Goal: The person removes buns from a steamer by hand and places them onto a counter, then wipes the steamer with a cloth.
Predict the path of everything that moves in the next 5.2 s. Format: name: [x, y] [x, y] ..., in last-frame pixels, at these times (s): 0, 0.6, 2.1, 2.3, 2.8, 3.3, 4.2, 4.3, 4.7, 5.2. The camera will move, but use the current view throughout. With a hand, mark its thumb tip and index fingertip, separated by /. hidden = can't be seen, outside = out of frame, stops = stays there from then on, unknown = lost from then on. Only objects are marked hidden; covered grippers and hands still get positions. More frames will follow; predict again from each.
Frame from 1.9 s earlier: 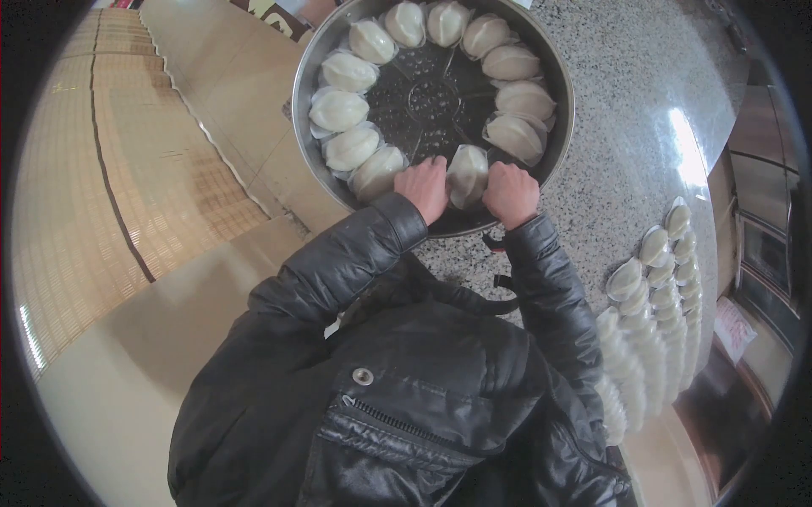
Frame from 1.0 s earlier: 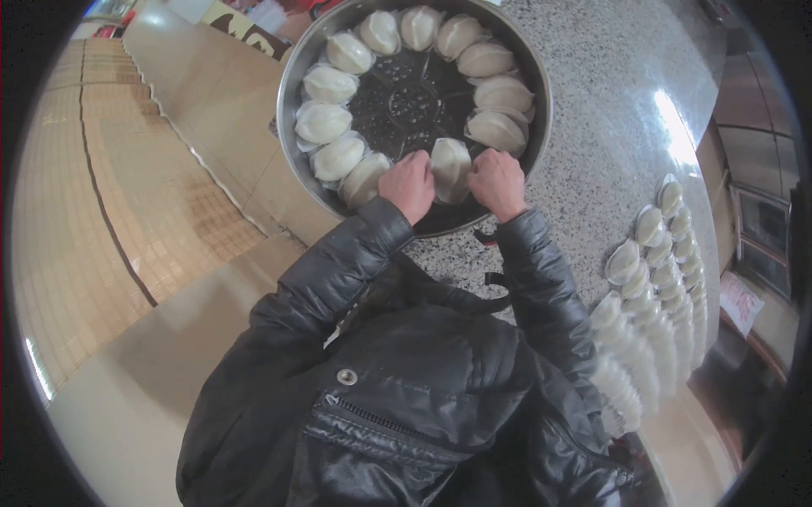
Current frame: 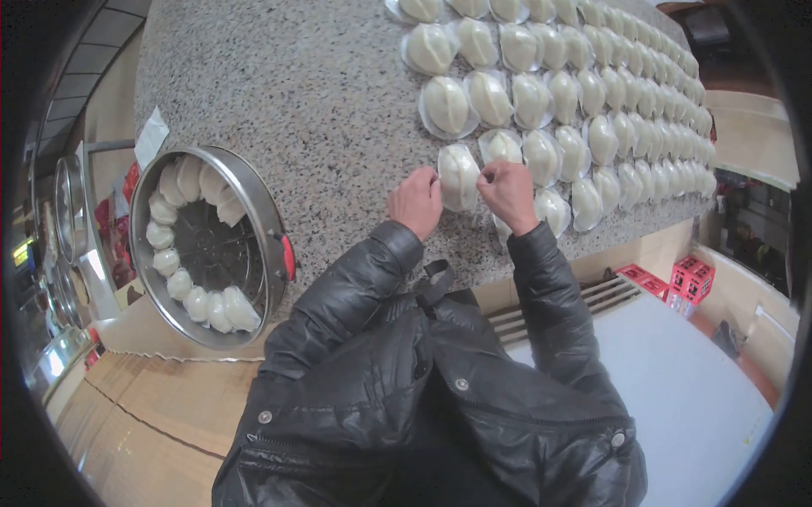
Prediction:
white steamed bun on paper: [241, 309] [241, 309] [240, 304] [235, 302] [241, 296] [214, 302] [479, 232] [481, 232] [470, 225] [470, 225]
left hand: [433, 181]/[431, 188] [442, 179]/[439, 187] [213, 336]/[215, 339] [229, 326]/[232, 328] [248, 318]/[246, 317] [222, 323]/[223, 323] [458, 247]/[450, 254] [463, 247]/[455, 253] [404, 276]/[401, 276] [244, 223]/[254, 229]
right hand: [487, 181]/[486, 186] [501, 173]/[501, 183] [251, 301]/[256, 305] [250, 283]/[247, 288] [242, 277]/[250, 276] [226, 283]/[232, 282] [496, 233]/[502, 241] [500, 233]/[505, 244] [429, 239]/[428, 229] [243, 238]/[243, 227]

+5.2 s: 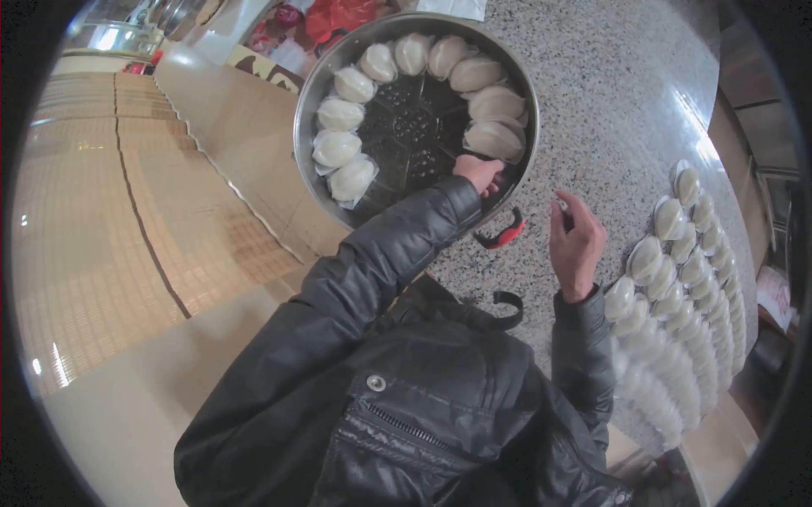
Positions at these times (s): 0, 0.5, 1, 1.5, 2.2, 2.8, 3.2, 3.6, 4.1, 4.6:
white steamed bun on paper: [494, 141] [497, 137] [496, 143] [467, 165] [483, 152] [668, 187] [673, 157] stops
left hand: [498, 166]/[497, 178] [505, 152]/[507, 159] [491, 161]/[495, 168] [451, 168]/[439, 176] [456, 157]/[459, 159] [662, 172]/[656, 176] [670, 144]/[668, 153] [672, 145]/[669, 153] [665, 137]/[670, 144] [454, 67]/[439, 76]
right hand: [552, 203]/[556, 196] [586, 213]/[584, 203] [574, 199]/[571, 189] [488, 158]/[490, 165] [535, 160]/[530, 169] [691, 204]/[698, 211] [697, 176]/[693, 179] [702, 177]/[698, 182] [722, 205]/[719, 205] [613, 149]/[617, 157]

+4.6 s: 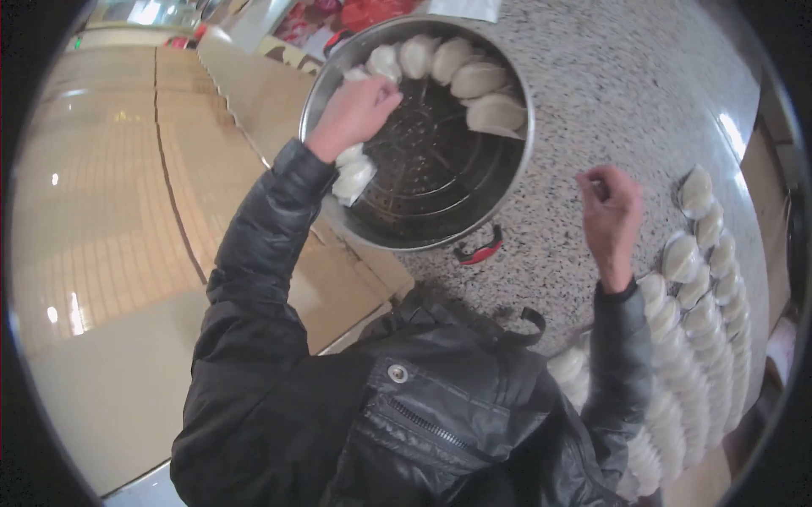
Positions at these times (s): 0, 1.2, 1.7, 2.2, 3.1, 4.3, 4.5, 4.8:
white steamed bun on paper: [495, 114] [472, 147] [459, 163] [437, 159] [663, 224] stops
left hand: [406, 86]/[393, 97] [446, 166]/[446, 174] [429, 163]/[426, 164] [415, 168]/[415, 171] [655, 201]/[648, 206] [305, 184]/[307, 184] [288, 194]/[289, 191] [286, 189]/[287, 186]
right hand: [593, 174]/[596, 184] [491, 119]/[489, 114] [476, 158]/[479, 161] [467, 155]/[471, 157] [684, 250]/[684, 256] [391, 200]/[389, 187] [369, 190]/[366, 179] [364, 177]/[363, 178]

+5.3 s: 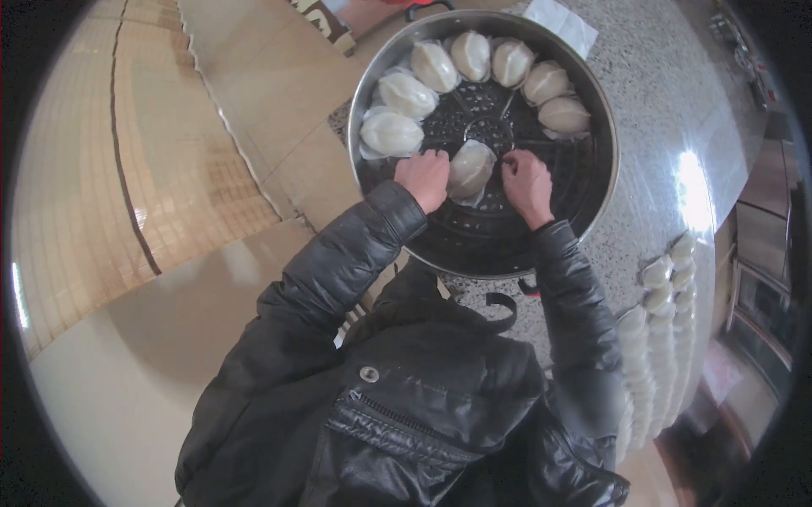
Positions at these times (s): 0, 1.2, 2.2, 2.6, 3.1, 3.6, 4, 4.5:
white steamed bun on paper: [469, 171] [618, 258] [625, 299] stops
white steamed bun on paper: [391, 133] [391, 133] [391, 133] [391, 133] [389, 135] [445, 170] [436, 173] [590, 252]
left hand: [446, 185]/[442, 165] [623, 264]/[628, 260] [626, 320]/[631, 318] [379, 159]/[381, 151] [338, 157]/[340, 144] [417, 181]/[406, 166] [416, 184]/[410, 186] [579, 250]/[573, 256]
right hand: [511, 168]/[509, 158] [626, 289]/[625, 280] [662, 316]/[669, 309] [476, 207]/[471, 185] [386, 168]/[383, 170] [478, 178]/[478, 172] [463, 157]/[466, 168] [600, 289]/[606, 290]

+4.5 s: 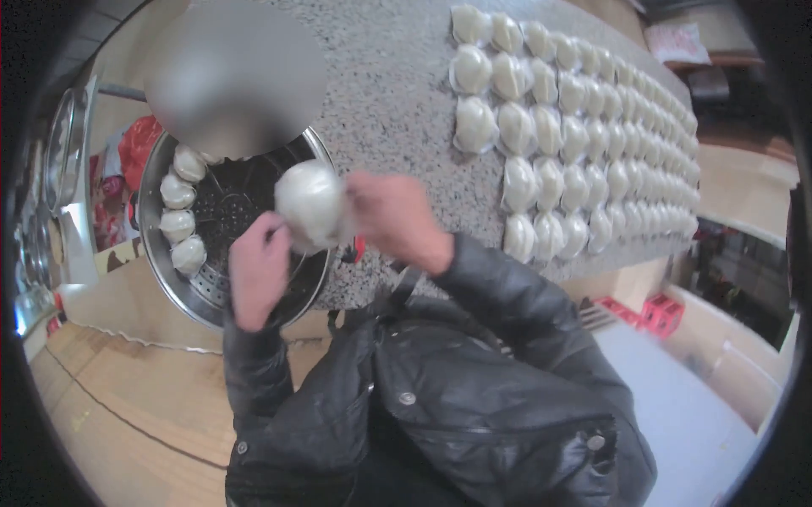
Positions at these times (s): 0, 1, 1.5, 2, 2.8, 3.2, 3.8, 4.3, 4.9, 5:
white steamed bun on paper: [312, 203] [478, 189] stops
white steamed bun on paper: [188, 255] [188, 255] [188, 255] [188, 257] [219, 265] [239, 261] [234, 272] [382, 253] [486, 247] [489, 248]
left hand: [271, 238]/[275, 246] [457, 204]/[454, 210] [235, 259]/[235, 262] [185, 281]/[194, 281] [236, 271]/[235, 272] [235, 291]/[231, 292] [232, 296]/[234, 295] [343, 272]/[346, 275] [468, 260]/[463, 265] [470, 260]/[466, 266]
right hand: [338, 218]/[345, 209] [517, 197]/[516, 198] [316, 203]/[306, 202] [241, 242]/[230, 243] [247, 235]/[244, 235] [256, 256]/[259, 245] [251, 252]/[258, 253] [404, 256]/[409, 265] [509, 248]/[508, 258] [510, 248]/[508, 255]

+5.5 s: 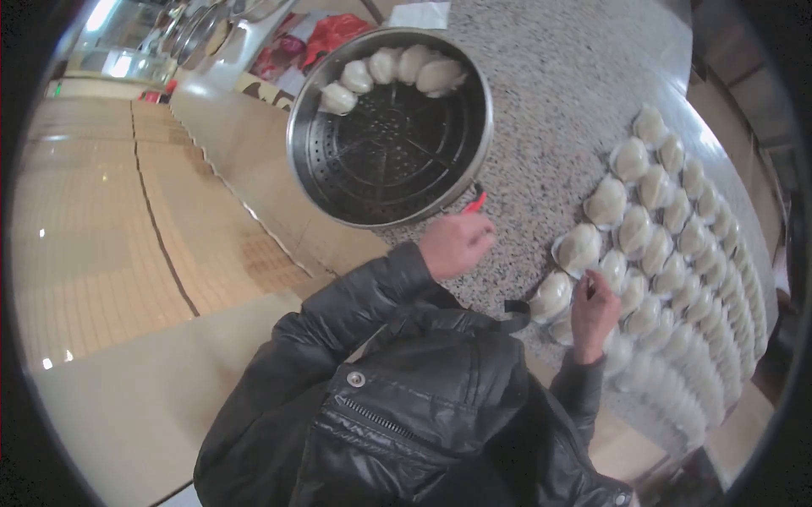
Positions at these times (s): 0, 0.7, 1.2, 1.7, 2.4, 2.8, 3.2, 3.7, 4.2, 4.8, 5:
white steamed bun on paper: [337, 98] [337, 98] [330, 99] [325, 120] [326, 122] [330, 124] [325, 129] [370, 71] [597, 97] [621, 97] [641, 110]
left hand: [494, 244]/[492, 246] [311, 105]/[316, 115] [318, 113]/[323, 119] [310, 136]/[318, 141] [317, 137]/[322, 140] [319, 134]/[326, 141] [319, 139]/[326, 140] [338, 79]/[348, 79] [582, 78]/[583, 87] [610, 81]/[603, 86] [618, 88]/[615, 92]
right hand: [585, 283]/[585, 278] [366, 124]/[369, 121] [360, 105]/[363, 104] [333, 107]/[336, 108] [326, 103]/[334, 107] [311, 102]/[325, 98] [326, 103]/[333, 105] [386, 52]/[390, 62] [624, 96]/[616, 105] [650, 98]/[646, 102] [651, 104]/[649, 106]

